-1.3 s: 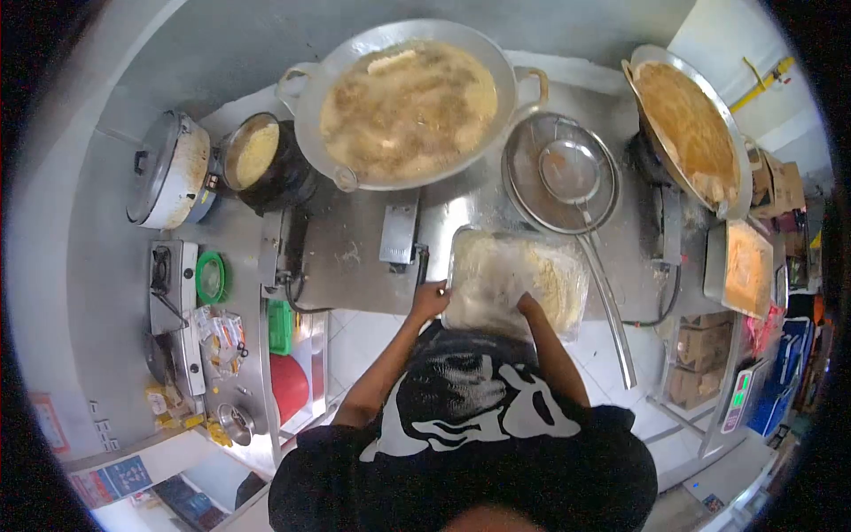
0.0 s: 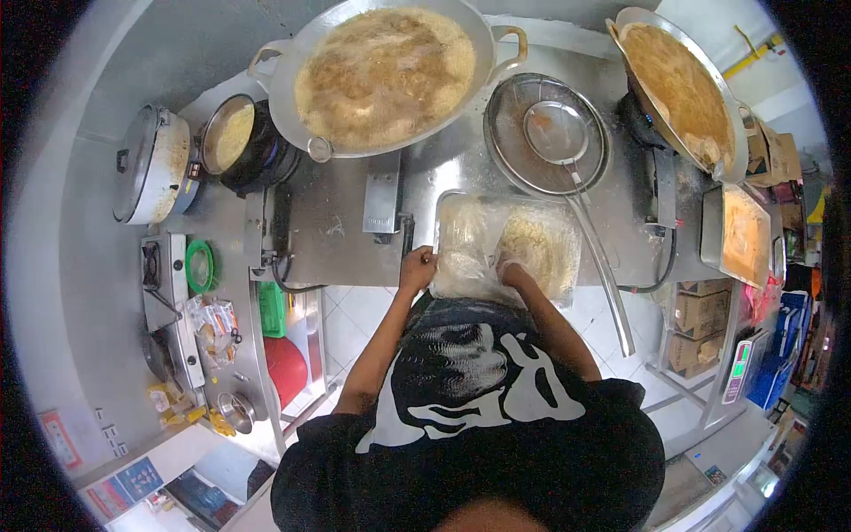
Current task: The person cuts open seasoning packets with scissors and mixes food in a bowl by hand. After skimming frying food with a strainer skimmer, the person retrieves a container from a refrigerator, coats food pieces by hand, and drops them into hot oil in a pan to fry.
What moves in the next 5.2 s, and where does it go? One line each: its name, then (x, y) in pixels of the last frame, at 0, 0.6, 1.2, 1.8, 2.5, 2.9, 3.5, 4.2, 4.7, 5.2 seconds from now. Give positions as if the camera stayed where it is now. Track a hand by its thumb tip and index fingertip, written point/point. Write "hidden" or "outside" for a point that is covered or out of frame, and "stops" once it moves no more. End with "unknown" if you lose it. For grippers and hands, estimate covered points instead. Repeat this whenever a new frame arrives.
flour-coated food piece: hidden (532, 254) (541, 247) (302, 80) hidden hidden hidden hidden hidden hidden
flour-coated food piece: hidden hidden hidden hidden hidden hidden hidden hidden (510, 201) (497, 227)
left hand: (436, 256)/(434, 254) (436, 257)/(434, 252) (418, 265)/(420, 265) (344, 301)/(353, 304) (354, 339)/(360, 341) (391, 325)/(391, 327) (393, 329)/(395, 332) (383, 329)/(386, 331) (363, 315)/(367, 317) (358, 325)/(363, 325)
right hand: (495, 268)/(499, 261) (518, 258)/(531, 242) (542, 259)/(554, 238) (308, 75)/(321, 48) (433, 20)/(441, 13) (518, 255)/(518, 251) (480, 275)/(479, 269) (491, 269)/(496, 260) (499, 184)/(504, 180) (472, 241)/(495, 228)

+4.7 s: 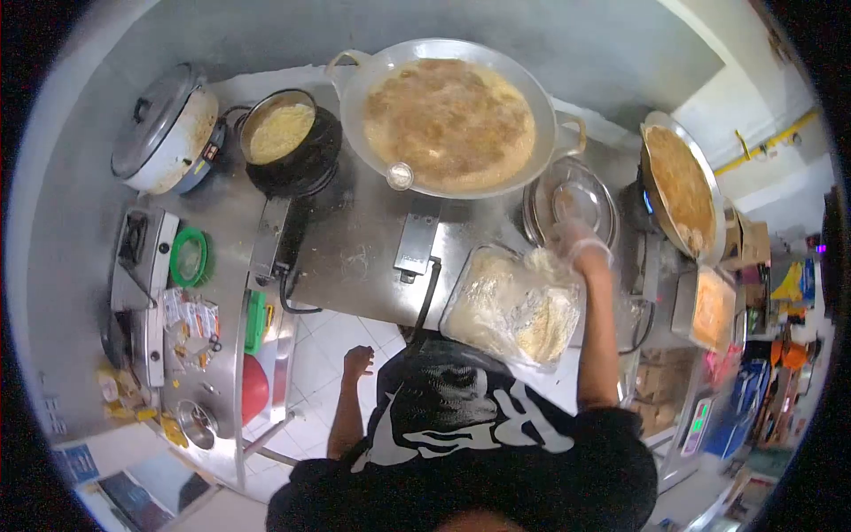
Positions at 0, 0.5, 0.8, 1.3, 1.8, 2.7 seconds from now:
flour-coated food piece: (545, 263) (513, 285) (537, 273) (469, 163) (480, 173) hidden
left hand: (368, 349)/(371, 351) (359, 357)/(362, 359) (350, 342)/(354, 344) (367, 307)/(368, 304) (514, 315)/(507, 280) (431, 364)/(423, 353)
right hand: (554, 248)/(556, 246) (498, 294)/(518, 285) (532, 277)/(546, 266) (488, 145)/(488, 135) (511, 282)/(514, 269) (546, 343)/(550, 317)

